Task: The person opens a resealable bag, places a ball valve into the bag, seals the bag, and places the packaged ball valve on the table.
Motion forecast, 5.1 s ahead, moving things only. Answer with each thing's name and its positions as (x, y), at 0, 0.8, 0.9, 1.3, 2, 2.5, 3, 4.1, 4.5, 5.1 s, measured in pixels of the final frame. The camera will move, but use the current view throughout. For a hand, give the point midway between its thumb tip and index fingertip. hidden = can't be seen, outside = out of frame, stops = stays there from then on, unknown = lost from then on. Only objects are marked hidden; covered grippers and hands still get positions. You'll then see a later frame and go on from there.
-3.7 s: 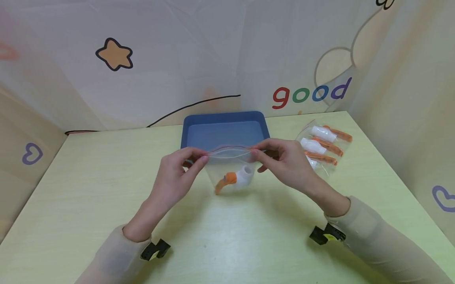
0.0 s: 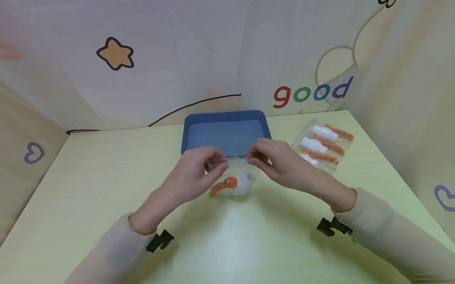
clear resealable bag containing a white and orange ball valve: (235, 181) (237, 181) (237, 182) (240, 182) (240, 184) (236, 177) (236, 170) (248, 165) (261, 170) (280, 174)
left hand: (230, 164) (236, 165) (237, 165) (238, 164) (241, 167) (237, 161) (236, 153) (241, 153) (237, 157) (235, 176)
right hand: (250, 161) (248, 164) (246, 165) (245, 164) (245, 167) (256, 161) (251, 169) (247, 166) (261, 170) (287, 171)

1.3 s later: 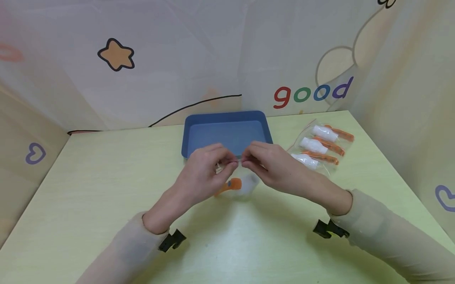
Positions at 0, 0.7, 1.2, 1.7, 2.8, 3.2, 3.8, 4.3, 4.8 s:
clear resealable bag containing a white and orange ball valve: (240, 182) (240, 184) (236, 178) (236, 170) (248, 165) (261, 170) (281, 174) (285, 180) (293, 178)
left hand: (238, 164) (241, 167) (237, 161) (236, 154) (241, 153) (237, 157) (235, 176) (235, 182) (234, 184)
right hand: (245, 164) (245, 167) (256, 161) (251, 169) (248, 166) (261, 170) (287, 171) (293, 170) (296, 168)

